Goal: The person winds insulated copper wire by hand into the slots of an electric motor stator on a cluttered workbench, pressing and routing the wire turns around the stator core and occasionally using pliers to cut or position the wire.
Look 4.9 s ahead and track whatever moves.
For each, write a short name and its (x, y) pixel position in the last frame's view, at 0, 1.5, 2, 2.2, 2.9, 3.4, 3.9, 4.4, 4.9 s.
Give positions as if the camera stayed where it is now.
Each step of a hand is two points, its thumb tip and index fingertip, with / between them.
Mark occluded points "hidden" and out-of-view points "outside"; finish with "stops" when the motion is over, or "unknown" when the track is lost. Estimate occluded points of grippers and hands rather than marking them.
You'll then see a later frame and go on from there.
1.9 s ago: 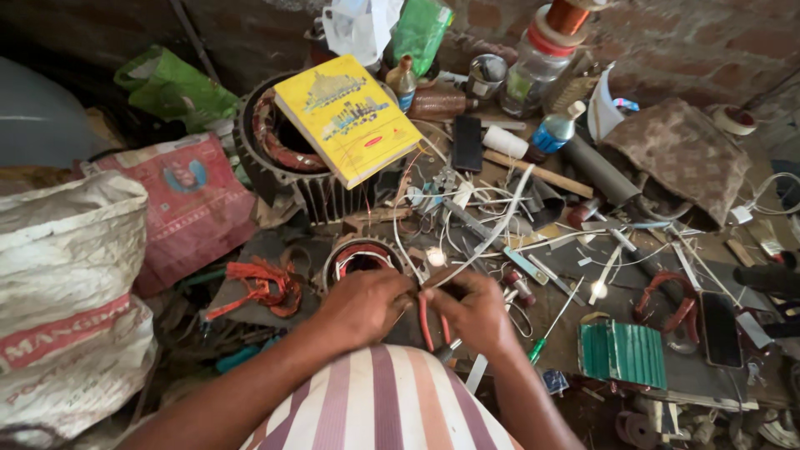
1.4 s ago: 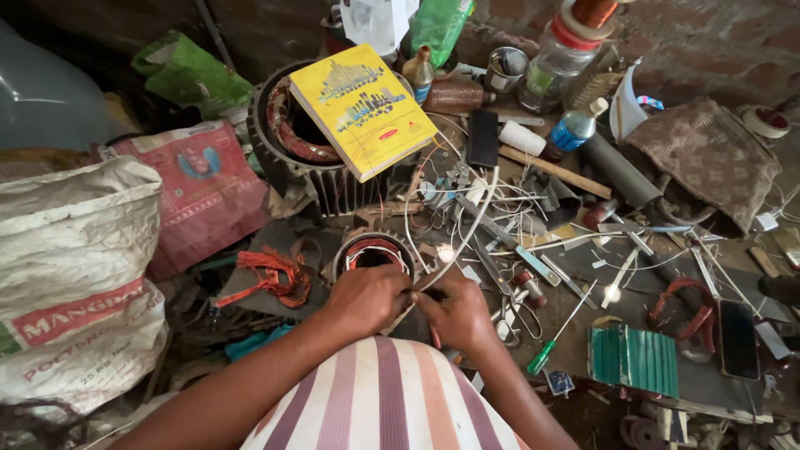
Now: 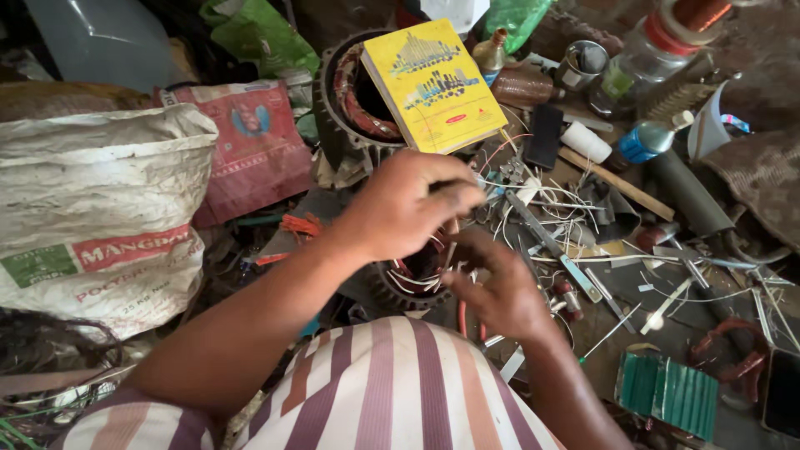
copper lead wire with white sleeve: (451, 244) (359, 280) (385, 289) (392, 282) (397, 289) (381, 271) (378, 280) (378, 289) (364, 300)
left hand: (477, 197)/(473, 206) (339, 266)/(328, 264) (367, 257)/(352, 256) (366, 232)/(358, 230) (362, 261)/(376, 254) (366, 276)/(370, 273) (344, 279)/(363, 268) (357, 296)/(364, 276) (359, 296)/(351, 303)
right hand: (447, 276)/(449, 248) (378, 306)/(377, 291) (393, 305)/(394, 291) (402, 307)/(405, 298) (412, 313)/(411, 302) (376, 294)/(377, 282) (390, 298)/(391, 288) (392, 305)/(393, 297) (372, 311)/(373, 304)

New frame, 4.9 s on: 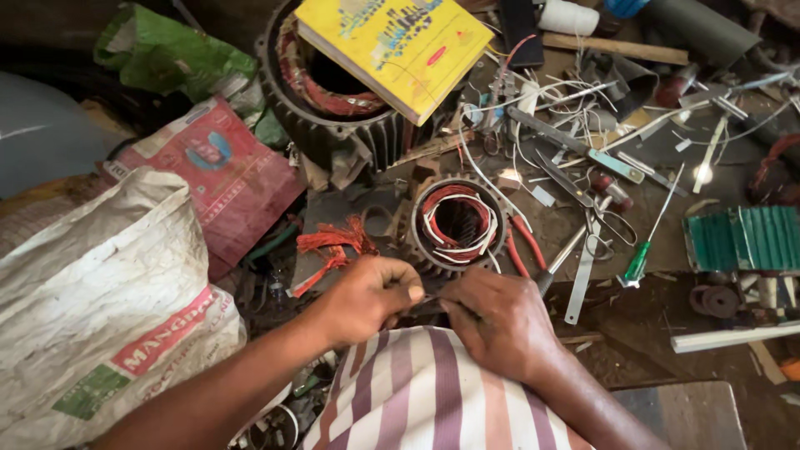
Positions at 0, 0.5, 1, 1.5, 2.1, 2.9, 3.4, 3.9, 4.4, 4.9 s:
green-handled screwdriver: (654, 228) (654, 228) (654, 228) (654, 228) (743, 108) (525, 95) (497, 106) (514, 208) (513, 146) (511, 215)
copper lead wire with white sleeve: (432, 296) (444, 286) (474, 275) (455, 294) (486, 289) (505, 280) (507, 281) (506, 287) (512, 285) (513, 290)
left hand: (424, 294)/(417, 302) (398, 266)/(380, 269) (398, 260)/(415, 264) (415, 274)/(419, 280) (457, 264)/(449, 264) (489, 248)/(481, 231) (493, 246)/(481, 230) (491, 243)/(480, 236) (497, 241)/(485, 238) (498, 242)/(483, 230)
right hand: (449, 305)/(447, 297) (464, 307)/(470, 300) (508, 292)/(515, 273) (618, 261)/(667, 255) outside outside/(543, 64) (549, 12)/(505, 77) (571, 184)/(562, 212) (582, 90)/(518, 137) (507, 183)/(505, 191)

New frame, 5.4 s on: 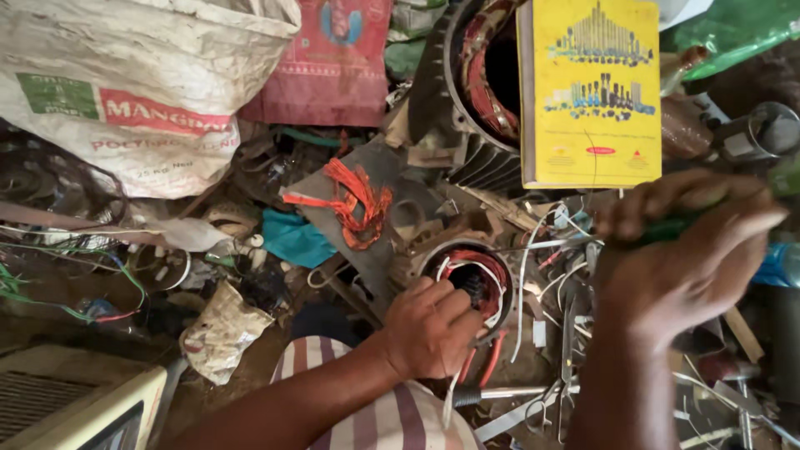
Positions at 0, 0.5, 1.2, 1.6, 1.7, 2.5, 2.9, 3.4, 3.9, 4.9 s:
green-handled screwdriver: (602, 236) (572, 342) (613, 265) (773, 367) (758, 381) (566, 326) stops
copper lead wire with white sleeve: (450, 391) (452, 392) (435, 371) (411, 343) (376, 312) (437, 367) (447, 341) (428, 340) (425, 353) (418, 292)
left hand: (474, 337)/(466, 328) (475, 328)/(469, 326) (472, 331)/(472, 326) (401, 274)/(411, 273) (361, 215)/(374, 222) (431, 270)/(472, 257) (385, 292)/(387, 281) (392, 286)/(391, 276) (423, 232)/(417, 224) (373, 243)/(372, 236)
right hand: (759, 231)/(672, 226) (643, 417)/(628, 358) (774, 277)/(733, 269) outside outside/(793, 400) (440, 410)/(463, 357) (450, 373)/(462, 349) (425, 363)/(443, 349) (417, 367)/(427, 373) (417, 300)/(420, 303)

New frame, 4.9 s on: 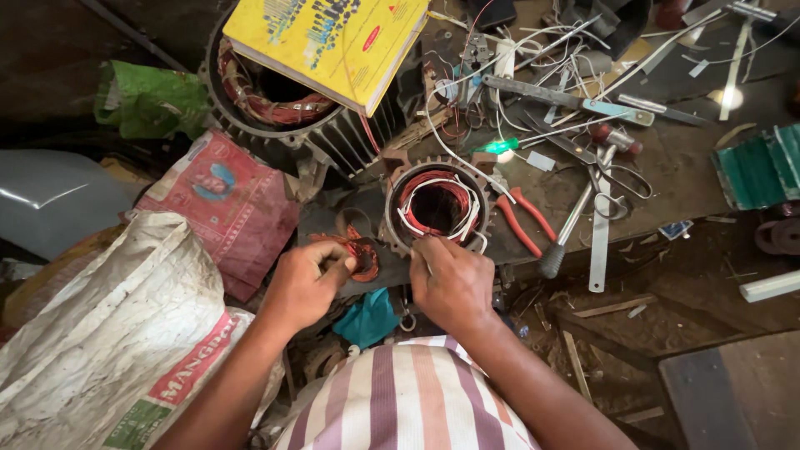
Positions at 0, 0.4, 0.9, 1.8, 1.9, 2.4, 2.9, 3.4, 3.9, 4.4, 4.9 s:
copper lead wire with white sleeve: (412, 250) (401, 215) (414, 239) (377, 217) (373, 215) (393, 226) (391, 223) (389, 217) (386, 217) stops
left hand: (353, 263)/(350, 260) (367, 212)/(367, 202) (370, 210)/(374, 205) (337, 214)/(330, 208) (333, 213)/(326, 206) (371, 214)/(376, 209) (372, 208)/(373, 208) (368, 209)/(370, 208) (362, 215)/(369, 210) stops
right hand: (414, 255)/(417, 254) (406, 233)/(411, 232) (423, 269)/(422, 251) (411, 237)/(412, 235) (408, 234)/(408, 232) (449, 252)/(448, 224) (456, 250)/(452, 226) (470, 257)/(471, 248) (460, 257)/(463, 250) (454, 263)/(454, 250) (450, 266)/(457, 252)

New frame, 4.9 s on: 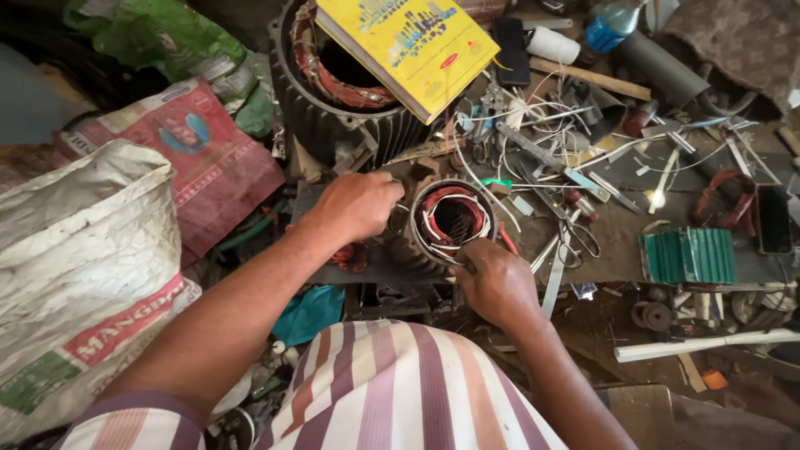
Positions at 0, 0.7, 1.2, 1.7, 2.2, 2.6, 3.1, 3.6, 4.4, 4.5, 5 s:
copper lead wire with white sleeve: (406, 210) (406, 208) (404, 206) (405, 208) (406, 207) (403, 208) (399, 203) (398, 207) (397, 208) (398, 206) (386, 204)
left hand: (384, 205)/(387, 202) (389, 203)/(389, 202) (390, 200)/(386, 200) (390, 200)/(388, 200) (389, 201)/(387, 200) (396, 206)/(388, 200) (383, 196)/(382, 192) (382, 201)/(375, 197) (380, 201)/(374, 199) (376, 204)/(373, 201) (358, 196)/(358, 194)
right hand: (457, 272)/(466, 261) (464, 254)/(474, 253) (455, 262)/(462, 261) (457, 254)/(467, 250) (460, 248)/(458, 238) (449, 244)/(459, 242) (441, 252)/(445, 251) (513, 254)/(510, 238) (460, 269)/(450, 259) (462, 269)/(452, 258) (451, 259)/(449, 241)

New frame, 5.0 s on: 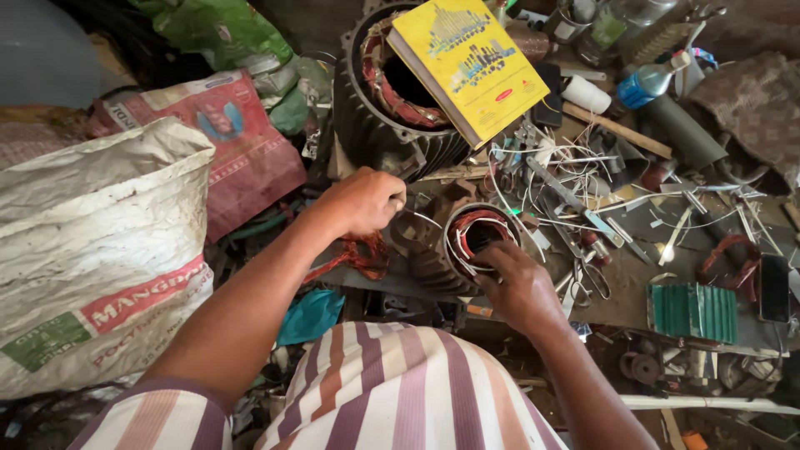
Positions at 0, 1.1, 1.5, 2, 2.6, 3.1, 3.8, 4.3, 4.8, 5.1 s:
left hand: (398, 206)/(397, 204) (363, 203)/(359, 199) (387, 218)/(381, 216) (375, 209)/(367, 204) (419, 224)/(419, 219) (407, 230)/(411, 225) (370, 204)/(366, 199) (366, 205)/(362, 198) (363, 203)/(359, 196) (374, 211)/(374, 182)
right hand: (479, 279)/(480, 262) (525, 277)/(533, 265) (551, 303)/(555, 298) (553, 288)/(553, 283) (556, 284)/(556, 279) (558, 285)/(559, 277) (556, 285)/(555, 275) (560, 271)/(558, 262) (557, 272)/(556, 264) (559, 270)/(562, 260)

